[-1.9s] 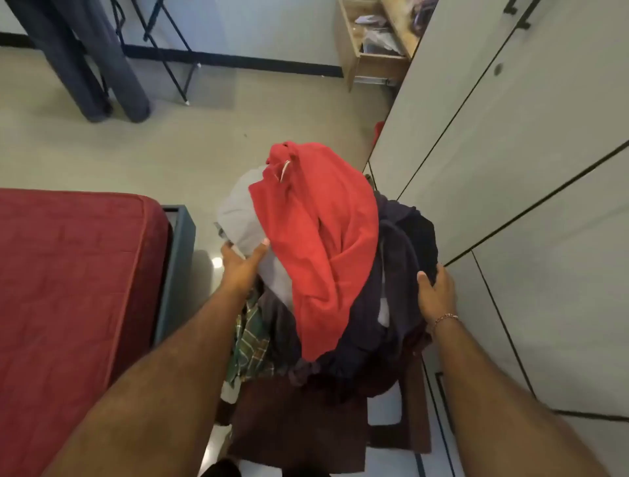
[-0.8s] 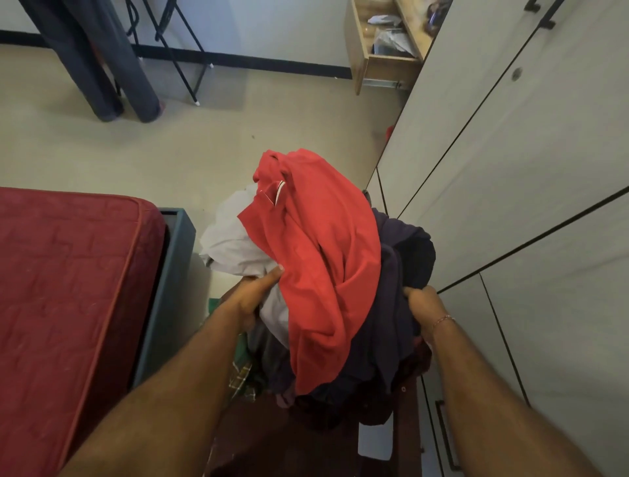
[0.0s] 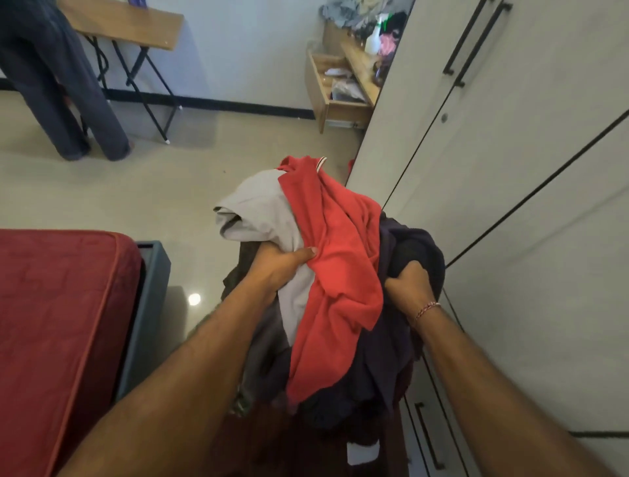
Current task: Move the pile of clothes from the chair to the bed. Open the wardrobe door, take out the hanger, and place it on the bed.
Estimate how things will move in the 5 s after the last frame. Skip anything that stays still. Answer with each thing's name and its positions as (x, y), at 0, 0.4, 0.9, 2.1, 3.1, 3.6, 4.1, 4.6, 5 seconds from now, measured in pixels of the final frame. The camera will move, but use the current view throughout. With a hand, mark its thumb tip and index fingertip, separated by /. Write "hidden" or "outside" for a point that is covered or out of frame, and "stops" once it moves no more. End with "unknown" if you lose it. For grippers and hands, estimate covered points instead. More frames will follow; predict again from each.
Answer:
pile of mixed clothes: (336, 295) (324, 201) hidden hidden hidden hidden hidden hidden hidden
red polo top: (336, 270) (323, 154) hidden outside stops
green plaid shirt: (239, 401) (239, 401) (239, 401) (239, 401) (212, 358) (47, 449) outside hidden hidden
left hand: (316, 249)/(304, 239) (274, 106)/(258, 97) unknown
right hand: (390, 283)/(397, 285) (397, 144)/(415, 151) unknown

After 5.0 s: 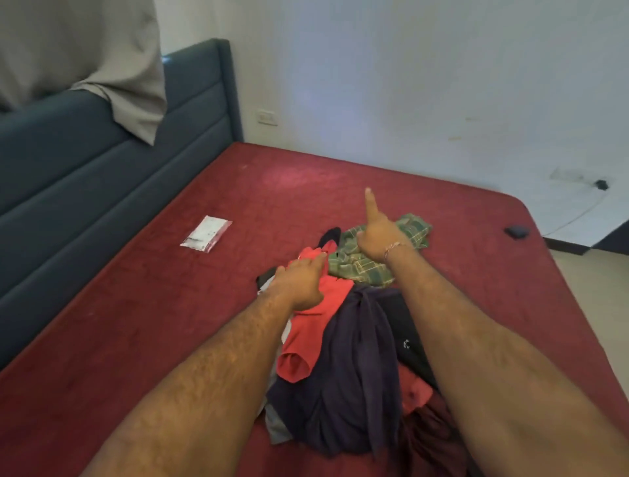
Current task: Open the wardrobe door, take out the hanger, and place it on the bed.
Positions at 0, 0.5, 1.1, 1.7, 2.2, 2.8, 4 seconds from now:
left hand: (316, 295)/(322, 253) (215, 351)/(197, 305) outside unknown
right hand: (363, 235)/(370, 188) (238, 343)/(241, 300) outside unknown

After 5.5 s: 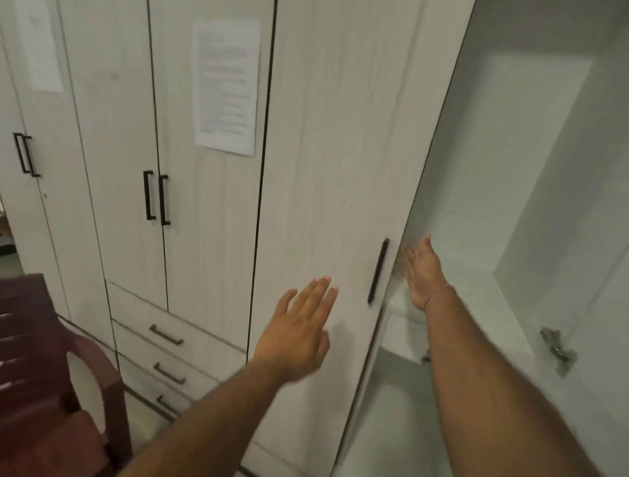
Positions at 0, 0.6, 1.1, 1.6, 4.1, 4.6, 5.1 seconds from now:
light wood wardrobe door: (334, 216) (340, 212) (266, 223) (209, 196) hidden (185, 256) (185, 256)
bunch of assorted hangers: (401, 264) (401, 264) (401, 264) (401, 264) hidden (366, 220) (381, 234)
left hand: (326, 329)/(330, 287) (331, 324)/(339, 280) (256, 319)/(236, 264) (135, 280)/(94, 236) unknown
right hand: (426, 232)/(408, 247) (417, 242)/(395, 253) (289, 243)/(262, 268) (167, 236)/(164, 232) unknown

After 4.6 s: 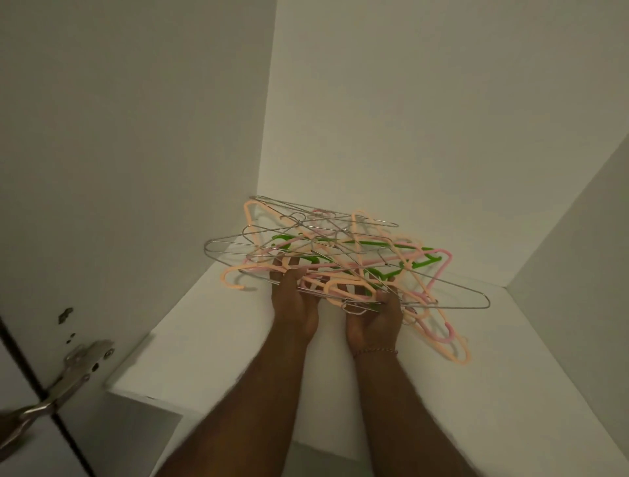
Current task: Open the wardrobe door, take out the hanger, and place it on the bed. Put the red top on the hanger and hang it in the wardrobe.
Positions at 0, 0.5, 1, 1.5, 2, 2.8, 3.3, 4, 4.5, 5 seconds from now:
bunch of assorted hangers: (339, 261) (365, 306) (395, 407) outside hidden hidden hidden hidden hidden hidden
left hand: (308, 274)/(299, 256) (322, 339)/(306, 308) outside/(312, 442) outside unknown

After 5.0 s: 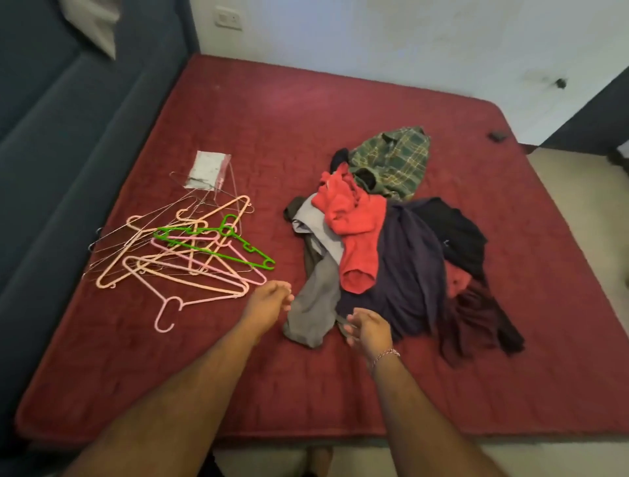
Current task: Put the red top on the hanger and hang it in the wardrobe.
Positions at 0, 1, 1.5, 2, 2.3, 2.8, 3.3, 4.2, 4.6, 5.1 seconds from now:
red polo top: (354, 221) (354, 221) (354, 221) (350, 229) (349, 241) (305, 289) (280, 267) (281, 286) (288, 272) (290, 290)
left hand: (284, 290)/(291, 290) (325, 273)/(327, 270) (333, 295)/(334, 294) (356, 260)/(361, 268) (365, 283)/(366, 278) (306, 293)/(307, 305) (280, 277)/(268, 259) (256, 230)/(257, 230) (247, 224)/(250, 240) (258, 269)/(239, 253)
right hand: (356, 318)/(351, 313) (359, 285)/(363, 276) (363, 295)/(366, 280) (389, 291)/(377, 309) (393, 273)/(382, 283) (317, 275)/(315, 268) (267, 216)/(269, 224) (299, 240)/(309, 232) (349, 227)/(338, 236) (343, 269)/(355, 277)

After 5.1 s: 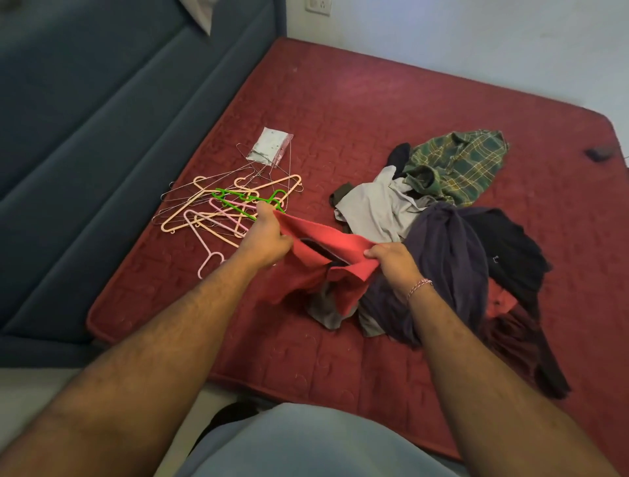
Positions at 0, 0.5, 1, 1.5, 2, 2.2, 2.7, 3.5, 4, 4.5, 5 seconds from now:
red polo top: (316, 268) (298, 277) (306, 281) (303, 282) (273, 283) (279, 283) (283, 281) (298, 280) (321, 275) (328, 264) (306, 235)
pink plastic hanger: (214, 236) (214, 236) (214, 236) (214, 236) (214, 236) (214, 236) (225, 241) (226, 265) (237, 236) (250, 230) (255, 191)
left hand: (286, 236)/(273, 217) (257, 253)/(251, 250) (263, 256)/(269, 255) (254, 266)/(262, 252) (220, 256)/(226, 255) (204, 262)/(206, 266) (211, 274)/(217, 265) (222, 251)/(212, 255) (219, 164)/(219, 201) (266, 157)/(244, 191) (263, 108)/(255, 147)
right hand: (367, 254)/(375, 262) (353, 263)/(350, 257) (337, 262)/(329, 265) (332, 274)/(338, 260) (296, 254)/(305, 265) (289, 251)/(294, 260) (296, 261)/(291, 260) (323, 247)/(316, 248) (351, 231)/(347, 225) (366, 216)/(360, 212) (301, 171)/(291, 174)

